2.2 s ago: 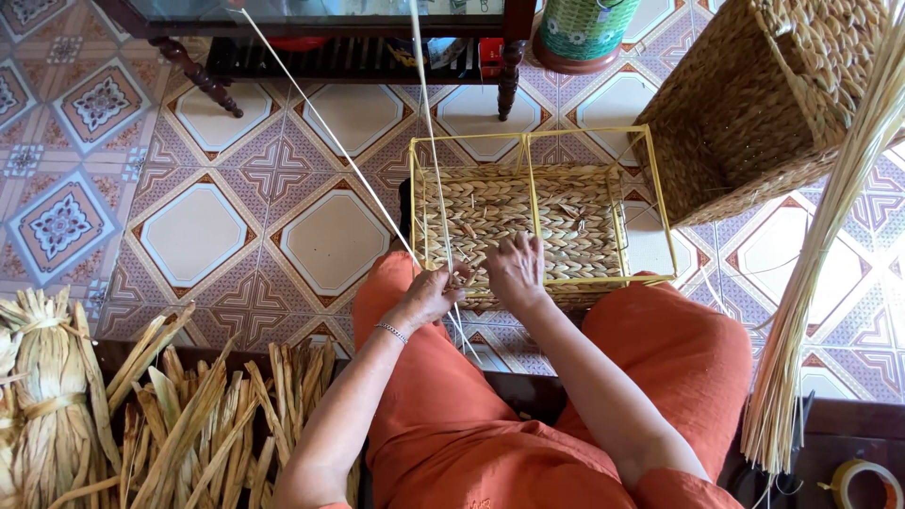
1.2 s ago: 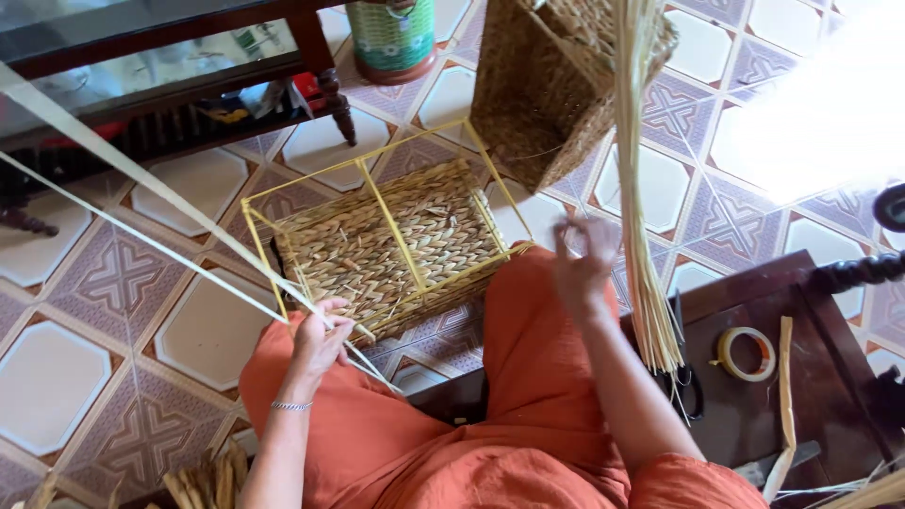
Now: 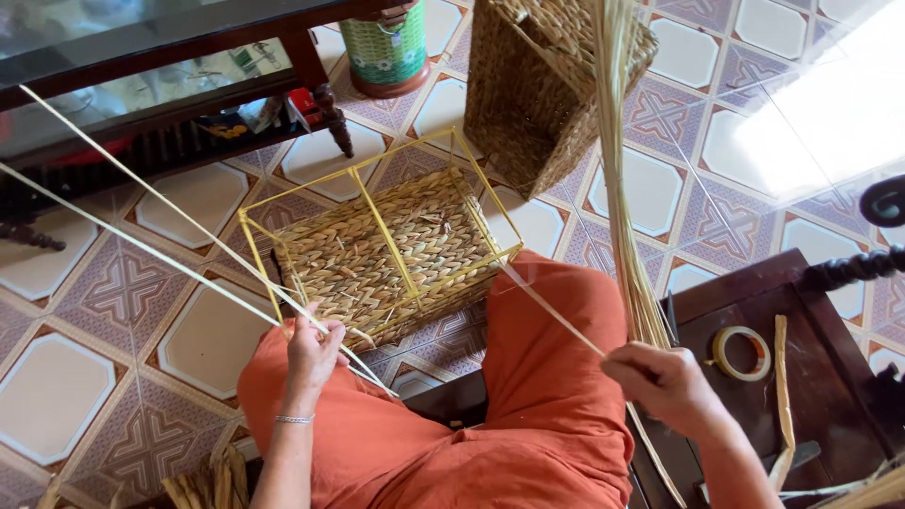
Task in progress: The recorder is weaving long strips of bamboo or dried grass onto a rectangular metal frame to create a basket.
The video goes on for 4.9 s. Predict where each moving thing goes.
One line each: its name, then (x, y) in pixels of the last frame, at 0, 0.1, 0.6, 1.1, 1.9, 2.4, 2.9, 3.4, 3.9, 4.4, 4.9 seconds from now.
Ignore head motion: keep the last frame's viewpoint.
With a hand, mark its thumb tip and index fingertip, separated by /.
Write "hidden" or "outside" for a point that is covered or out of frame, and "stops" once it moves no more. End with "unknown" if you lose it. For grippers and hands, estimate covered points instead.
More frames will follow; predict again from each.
tied bundle of thin bamboo strips: (614, 177) (614, 177) (614, 177) (614, 177) (614, 177) (614, 177) (620, 181) (619, 178) (622, 186) (620, 180) (655, 173)
thin curved bamboo strip: (566, 322) (524, 322) (271, 358) (222, 376) (391, 326) (786, 368) (755, 372) stops
long pale bamboo strip: (212, 238) (218, 244) (223, 252) (223, 252) (223, 252) (247, 257) (229, 250) (232, 254) (231, 242) stops
slender white bamboo strip: (191, 273) (189, 270) (197, 280) (197, 280) (197, 280) (225, 290) (224, 296) (226, 295) (225, 293) stops
left hand: (340, 326)/(317, 305) (329, 322)/(287, 305) (254, 343)/(287, 340) (132, 392)/(114, 390) (342, 325)/(347, 325) (328, 333)/(324, 330) (329, 335)/(328, 338) stops
right hand: (610, 364)/(609, 359) (572, 348)/(574, 339) (412, 325)/(403, 314) (468, 267)/(461, 265) (477, 271)/(457, 270) (773, 350)/(782, 357) (650, 292)/(650, 292) (640, 294)/(646, 296) (653, 329)/(655, 329) (639, 339)/(644, 337) (673, 316)/(680, 319)

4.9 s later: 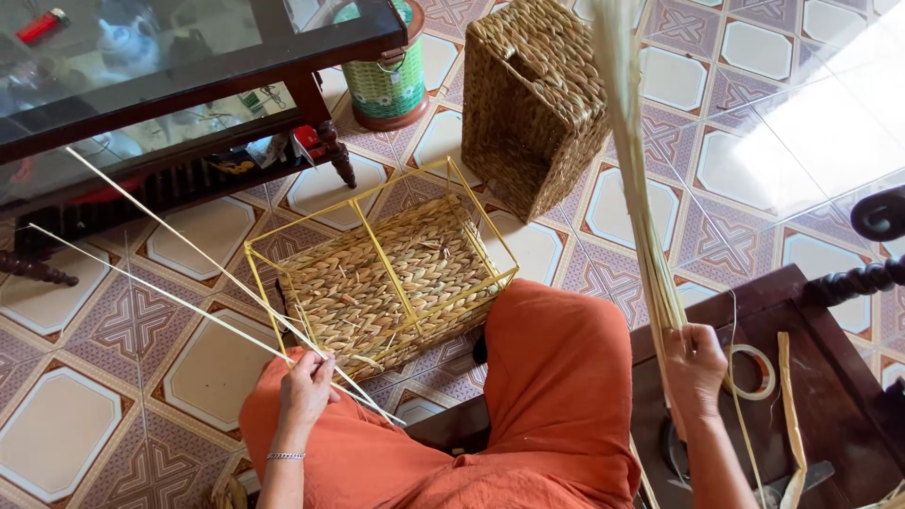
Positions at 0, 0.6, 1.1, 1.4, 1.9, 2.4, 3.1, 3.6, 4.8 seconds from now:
tied bundle of thin bamboo strips: (635, 191) (523, 131) (514, 142) (525, 138) (528, 135) (539, 123) (611, 118) (590, 145) (590, 145)
long pale bamboo strip: hidden hidden hidden (488, 343) (457, 327) (174, 318) (281, 233) (186, 237) (249, 250)
long pale bamboo strip: (226, 273) (228, 265) (228, 291) stops
left hand: (333, 360)/(332, 360) (339, 361)/(337, 359) (426, 341)/(426, 335) (505, 291)/(511, 294) (453, 359)/(458, 365) (291, 481)/(292, 454) (362, 336)/(360, 320) (344, 301)/(344, 301) (335, 309)/(333, 308)
right hand: (669, 329)/(676, 332) (506, 204)/(515, 209) (513, 207)/(516, 214) (510, 210)/(511, 218) (497, 228)/(516, 211) (529, 185)/(531, 170) (612, 159)/(615, 159) (415, 330)/(399, 315) (386, 370)/(389, 360)

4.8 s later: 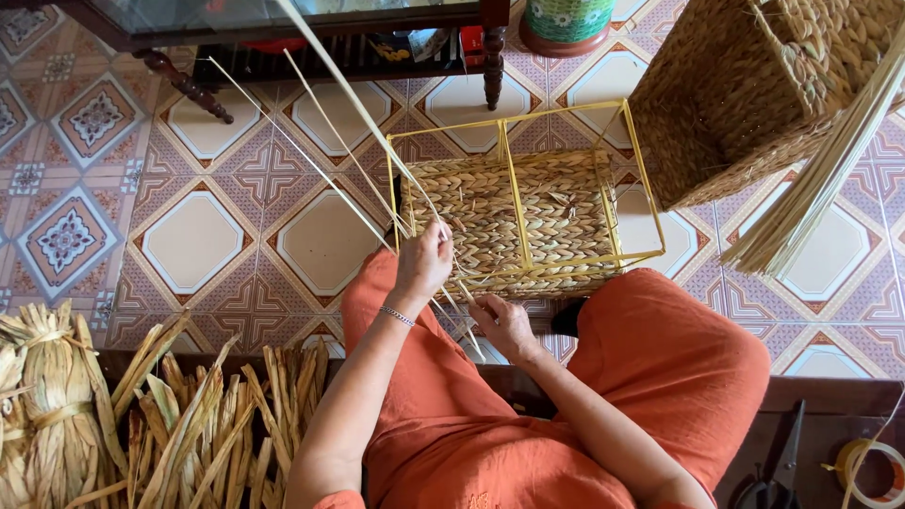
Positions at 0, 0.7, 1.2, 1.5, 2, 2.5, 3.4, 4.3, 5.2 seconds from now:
long pale bamboo strip: (389, 153) (395, 169) (392, 177) (392, 171) (362, 159) (323, 167) (424, 156) (562, 199) (498, 165)
left hand: (448, 237)/(446, 236) (455, 266)/(455, 266) (461, 274)/(461, 270) (464, 275)/(467, 276) (455, 273)/(458, 274) (457, 270)/(454, 276) (455, 288)/(461, 268) (460, 281)/(464, 276) (462, 284)/(466, 277)
right hand: (472, 312)/(477, 304) (487, 269)/(484, 288) (504, 253)/(476, 264) (463, 302)/(466, 294) (457, 302)/(469, 293) (454, 294)/(455, 295) (479, 292)/(479, 293) (471, 302)/(481, 288) (479, 284)/(489, 283)

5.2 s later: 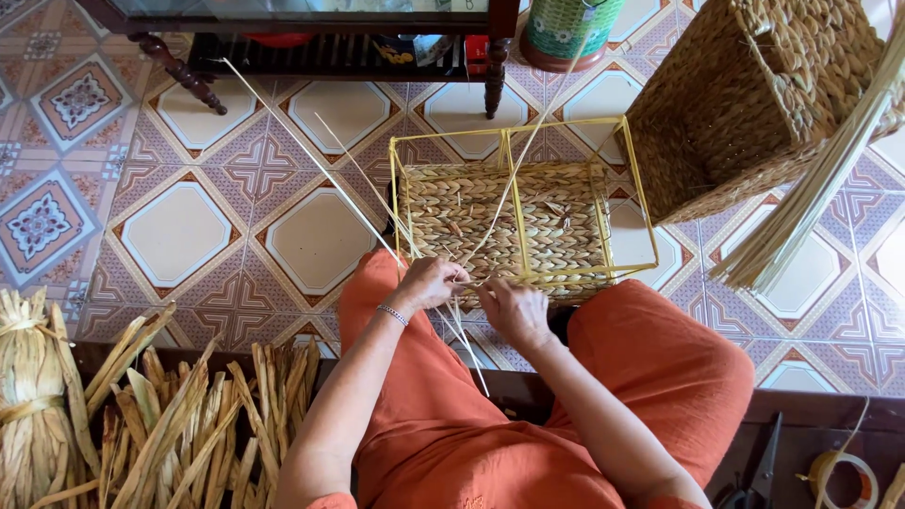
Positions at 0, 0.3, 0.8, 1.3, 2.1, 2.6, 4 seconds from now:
tied bundle of thin bamboo strips: (840, 156) (840, 156) (840, 156) (870, 133) (875, 145) stops
long pale bamboo strip: (515, 173) (400, 160) (369, 119) (376, 126) (393, 133) stops
tan bamboo strip: hidden hidden hidden hidden (607, 240) (412, 112) (366, 309)
left hand: (462, 288)/(466, 282) (453, 281)/(451, 263) (453, 283)/(472, 275) (454, 280)/(468, 276) (568, 308)/(574, 301) (480, 227)/(477, 223) (492, 303)/(491, 288)
right hand: (481, 289)/(491, 288) (481, 307)/(488, 304) (603, 279)/(604, 281) (745, 247)/(752, 255) (519, 396)/(521, 396) (502, 310)/(503, 282) (521, 288)/(513, 282)

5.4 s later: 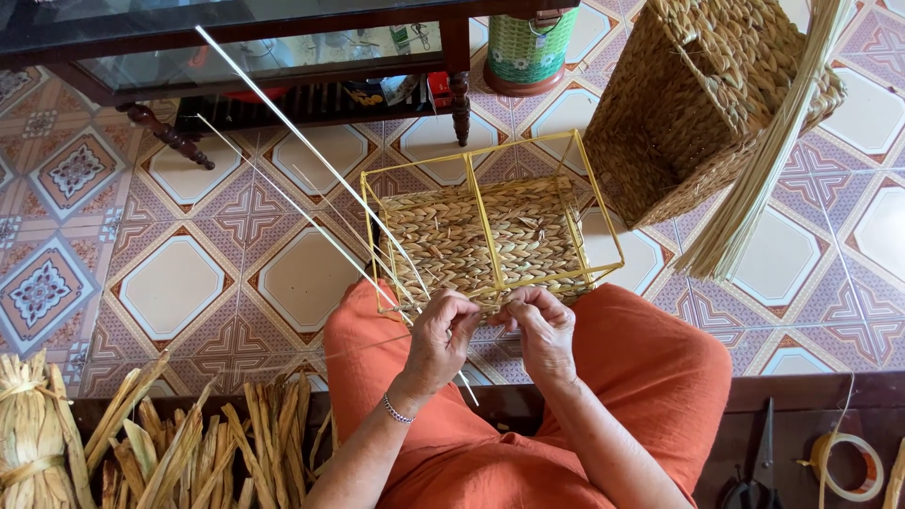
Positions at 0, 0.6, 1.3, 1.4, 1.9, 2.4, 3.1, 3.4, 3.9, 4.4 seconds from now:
tan bamboo strip: (368, 346) (363, 335) (365, 340) (366, 340) (367, 343) (348, 348) (347, 351) (354, 349) (363, 347) (366, 352)
left hand: (477, 314)/(472, 313) (489, 303)/(486, 295) (494, 309)/(491, 301) (494, 310)/(491, 303) (497, 312)/(493, 309) (496, 308)/(495, 303) (497, 308)/(500, 304) (501, 302)/(496, 299) (507, 309)/(500, 304) (504, 305)/(507, 304)

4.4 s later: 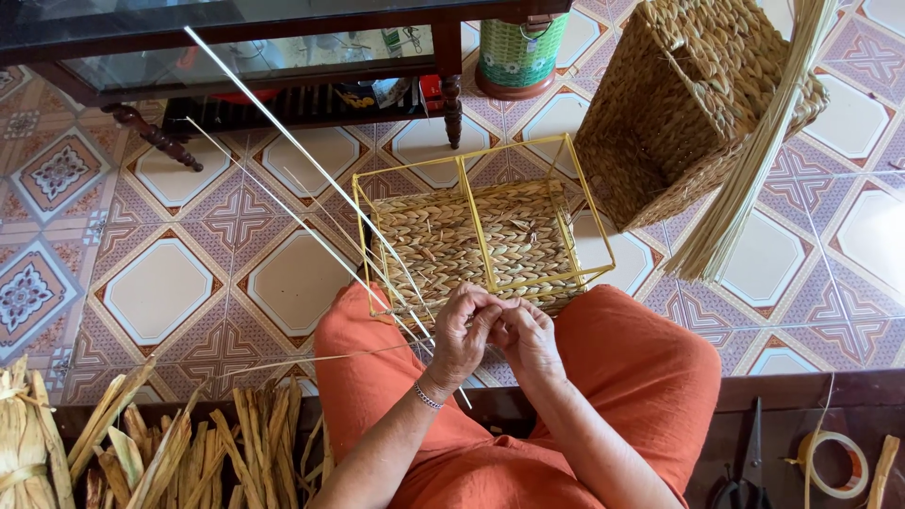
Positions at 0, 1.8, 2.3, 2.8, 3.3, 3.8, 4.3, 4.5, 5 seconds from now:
tan bamboo strip: (361, 353) (373, 369) (364, 382) (354, 397) (386, 426) (404, 382) (395, 354) (402, 349) (419, 330)
left hand: (499, 306)/(501, 304) (467, 378)/(470, 370) unknown
right hand: (506, 310)/(507, 314) (508, 354)/(498, 363) unknown

